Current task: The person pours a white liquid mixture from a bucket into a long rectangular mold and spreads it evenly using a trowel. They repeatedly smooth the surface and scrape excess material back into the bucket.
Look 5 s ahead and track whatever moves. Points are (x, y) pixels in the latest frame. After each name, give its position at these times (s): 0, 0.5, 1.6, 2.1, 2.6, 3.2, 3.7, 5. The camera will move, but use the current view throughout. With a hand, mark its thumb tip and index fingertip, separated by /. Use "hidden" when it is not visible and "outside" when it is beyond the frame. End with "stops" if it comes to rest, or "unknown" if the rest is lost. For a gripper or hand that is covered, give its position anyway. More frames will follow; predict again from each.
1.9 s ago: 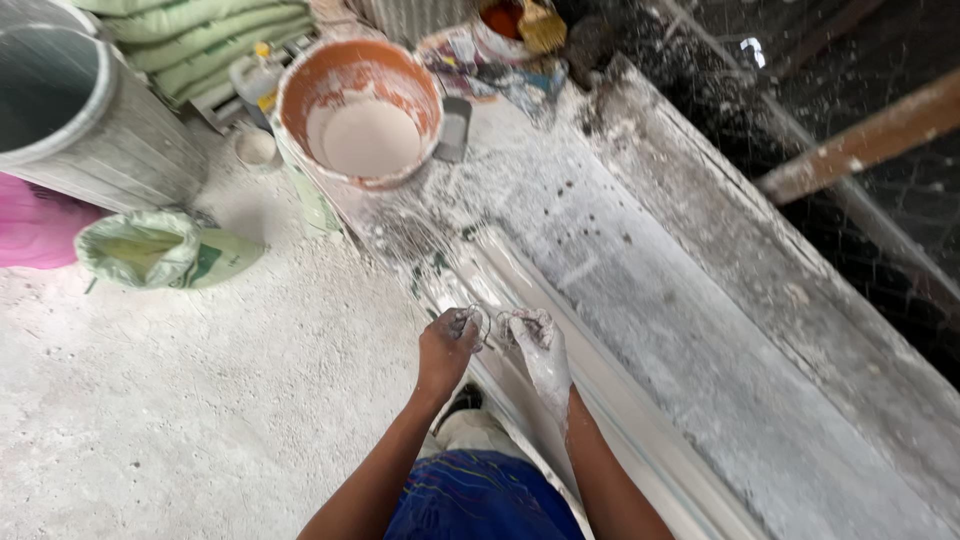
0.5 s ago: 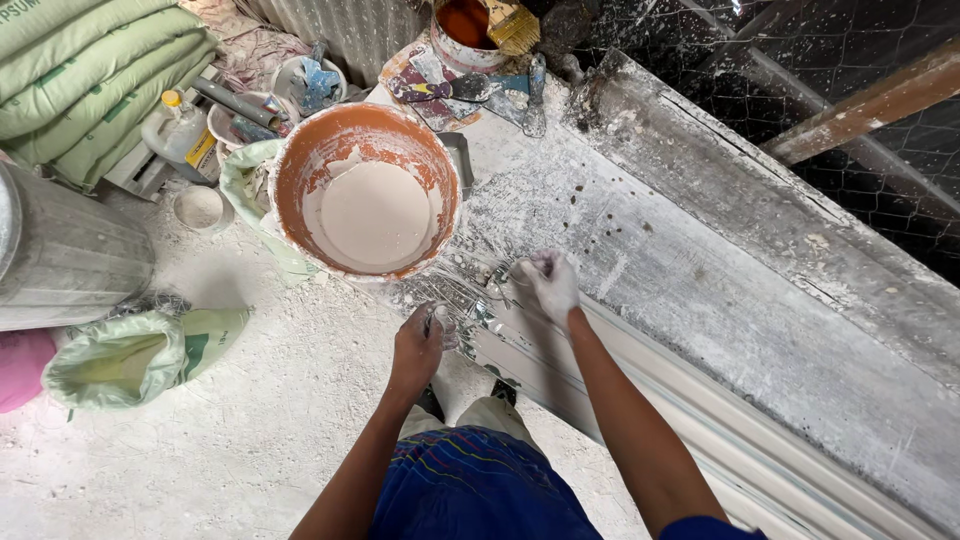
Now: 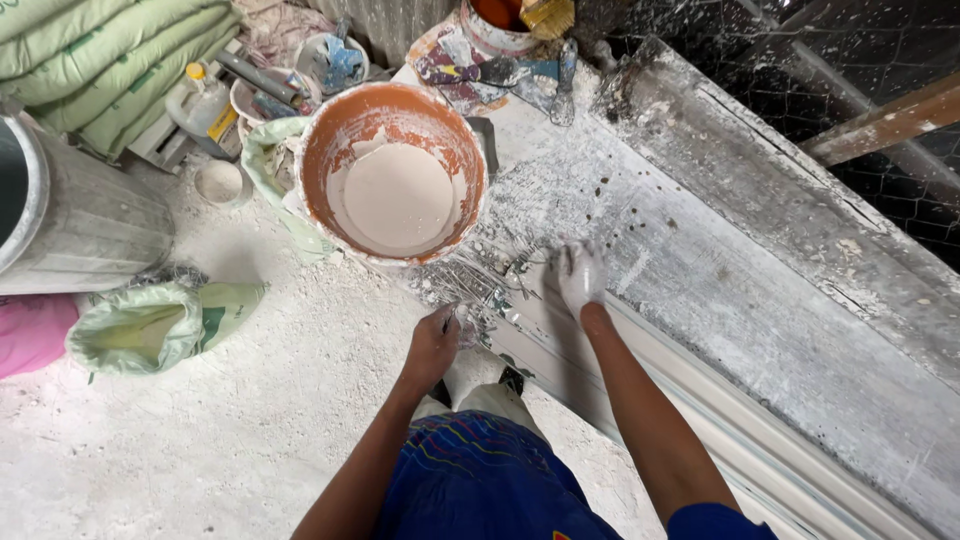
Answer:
small bent wire: (451, 321) (470, 302) (479, 308) (481, 312) hidden hidden hidden hidden
left hand: (456, 322)/(459, 303) (470, 301)/(459, 301) (444, 293)/(437, 282) (443, 307)/(463, 294) (451, 323)/(466, 317) (450, 320)/(443, 317) (455, 314)/(454, 308) (484, 264)/(475, 233)
right hand: (566, 252)/(563, 241) (484, 324)/(481, 319) (483, 303)/(486, 301) (485, 338)/(484, 320) (480, 331)/(489, 325) (500, 352)/(499, 343) (500, 333)/(495, 327) (511, 270)/(513, 259)

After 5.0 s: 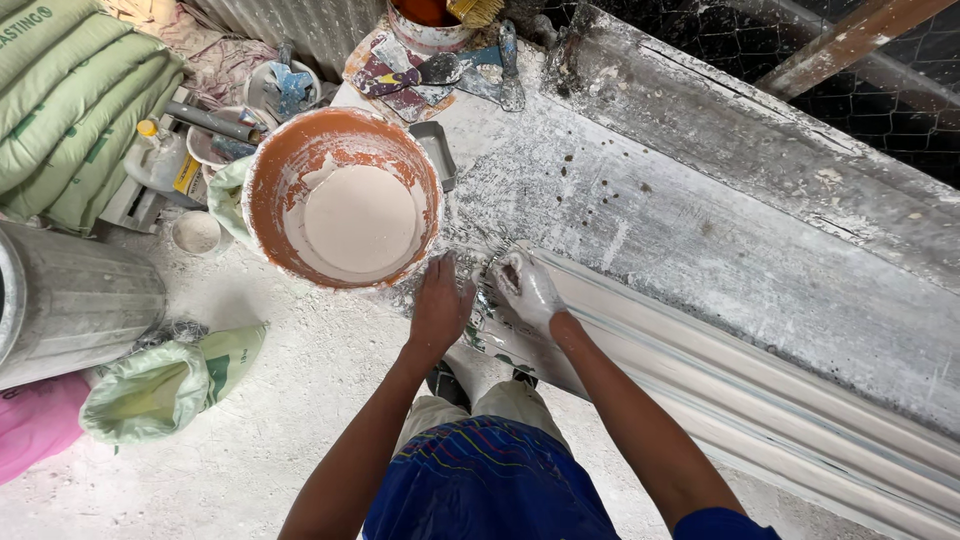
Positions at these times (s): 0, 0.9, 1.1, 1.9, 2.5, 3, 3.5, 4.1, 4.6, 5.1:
small bent wire: (496, 257) (496, 257) (496, 257) (496, 257) (496, 257) (496, 257) (477, 236) hidden hidden hidden
left hand: (471, 282)/(454, 253) (452, 287)/(448, 272) (450, 284)/(447, 277) (466, 297)/(483, 284) (475, 307)/(477, 305) (458, 299)/(475, 287) (461, 252)/(455, 244) (462, 254)/(448, 234) (451, 258)/(448, 249) (491, 274)/(484, 266)
right hand: (502, 279)/(502, 268) (466, 288)/(471, 280) (478, 286)/(482, 293) (505, 323)/(501, 310) (539, 335)/(531, 323) (551, 324)/(542, 320) (484, 257)/(486, 243) (468, 269)/(476, 259) (514, 269)/(510, 262) (512, 284)/(521, 271)

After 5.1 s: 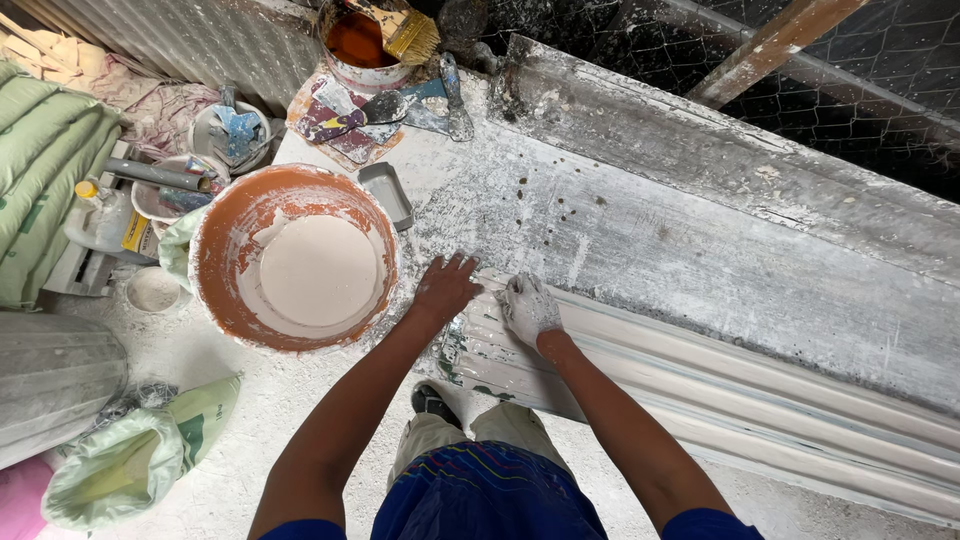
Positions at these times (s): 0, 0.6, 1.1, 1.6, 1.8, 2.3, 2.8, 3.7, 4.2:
maroon plastic scraper: (338, 120) (338, 120) (338, 120) (338, 120) (338, 120) (370, 221) (339, 202) (213, 48) (451, 256)
left hand: (481, 292)/(474, 284) (464, 291)/(464, 290) (465, 283)/(477, 272) (316, 149)/(308, 136) (311, 194)/(310, 193) (334, 234)/(327, 215) (300, 187)/(297, 190) (161, 24)/outside (402, 223)/(409, 180)
right hand: (502, 301)/(511, 288) (526, 305)/(531, 289) (530, 312)/(519, 305) (533, 318)/(527, 309) (523, 317)/(516, 306) (494, 326)/(509, 310) (504, 313)/(504, 306) (510, 294)/(512, 283) (493, 282)/(490, 271)

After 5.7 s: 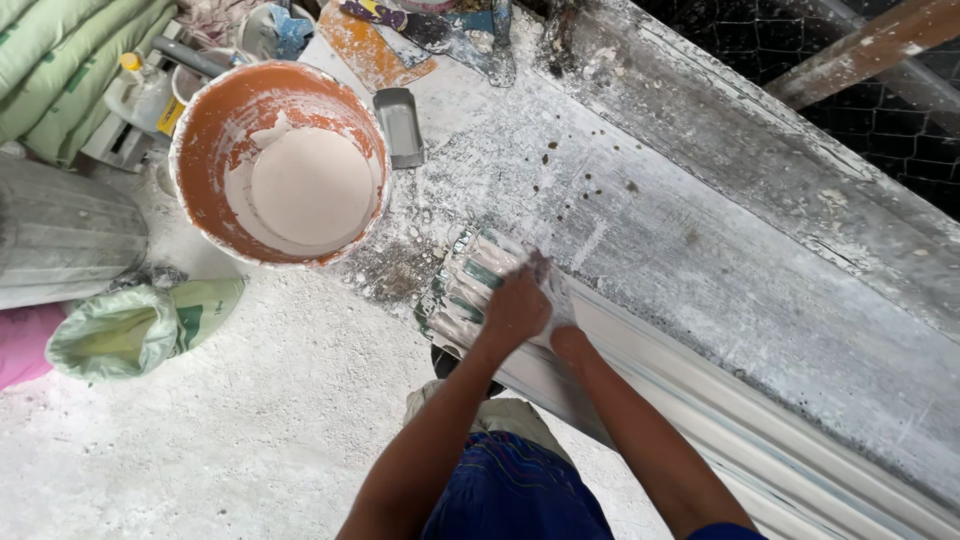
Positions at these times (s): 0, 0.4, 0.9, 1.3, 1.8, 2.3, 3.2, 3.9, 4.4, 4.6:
maroon plastic scraper: (537, 270) (506, 248) (501, 248) (553, 281) (584, 285) (586, 268) outside outside outside outside
orange plastic scraper: (372, 51) (372, 51) (372, 51) (372, 51) (372, 51) (372, 51) (372, 51) (372, 51) (299, 3) outside
left hand: (540, 297)/(524, 267) (507, 257)/(498, 252) (508, 268)/(494, 250) (559, 309)/(544, 293) (566, 288)/(563, 282) (512, 235)/(508, 218) (471, 80)/(469, 78) (406, 143)/(406, 153) (363, 104)/(353, 115) (347, 92)/(347, 105)
right hand: (525, 301)/(531, 268) (477, 300)/(500, 252) (491, 288)/(498, 258) (540, 315)/(539, 291) (537, 306)/(555, 271) (573, 216)/(578, 204) (565, 195)/(560, 207) (515, 171)/(509, 167) (512, 135)/(508, 129) (492, 122)/(489, 122)

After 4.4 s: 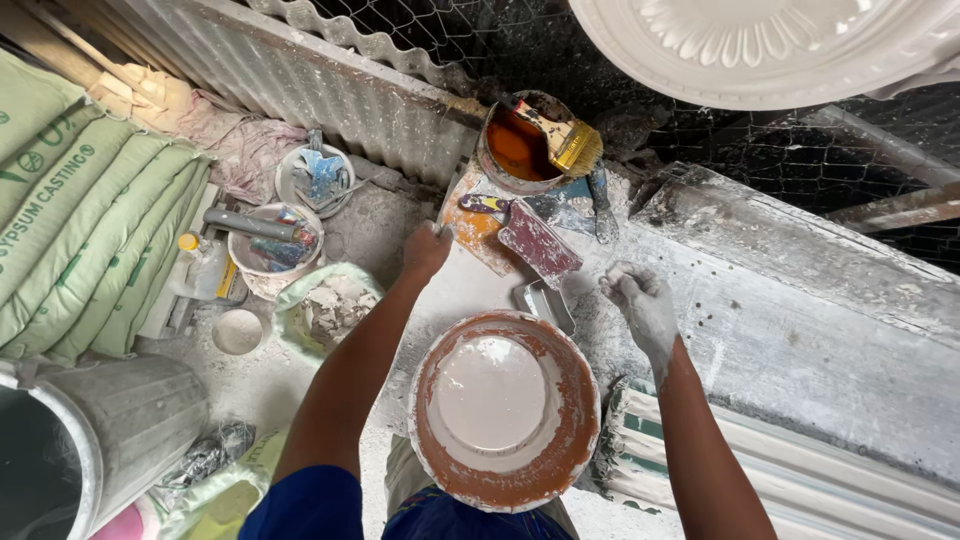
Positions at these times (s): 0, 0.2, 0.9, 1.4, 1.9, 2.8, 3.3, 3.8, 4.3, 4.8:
orange plastic scraper: (474, 225) (465, 228) (284, 262) (225, 400) hidden (774, 350) (769, 337) (832, 407) outside outside
left hand: (450, 228)/(436, 236) (439, 223)/(435, 231) (305, 236)/(295, 224) (280, 292)/(259, 295) (446, 348)/(421, 320) (656, 324)/(636, 288) (679, 330)/(645, 296) (748, 401)/(715, 363) (846, 464)/(809, 426) outside
right hand: (623, 276)/(616, 267) (601, 263)/(594, 259) (486, 236)/(489, 227) (425, 244)/(419, 223) (603, 336)/(590, 319) (642, 339)/(655, 296) (621, 319)/(616, 292) (667, 385)/(666, 354) (733, 429)/(728, 400) (869, 474)/(860, 446)

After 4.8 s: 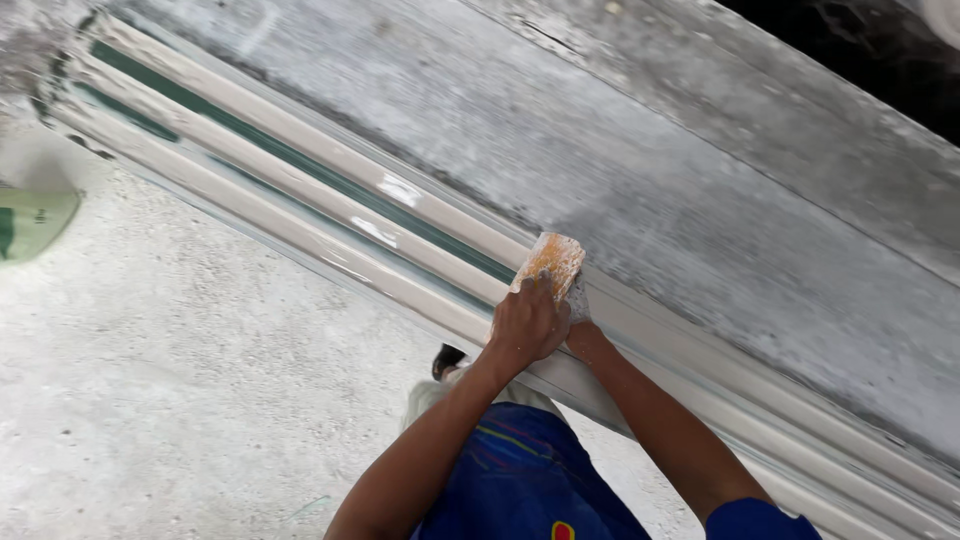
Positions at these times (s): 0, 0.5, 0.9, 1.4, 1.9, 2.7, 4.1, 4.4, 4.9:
orange plastic scraper: (546, 273) (678, 337) (784, 411) (929, 520) outside outside outside outside outside
left hand: (564, 308)/(542, 275) (716, 377)/(692, 344) (846, 478)/(827, 465) outside outside outside outside outside outside
right hand: (534, 304)/(534, 277) (680, 327)/(654, 313) (756, 409)/(750, 384) (890, 510)/(884, 486) outside/(942, 533) outside outside outside outside

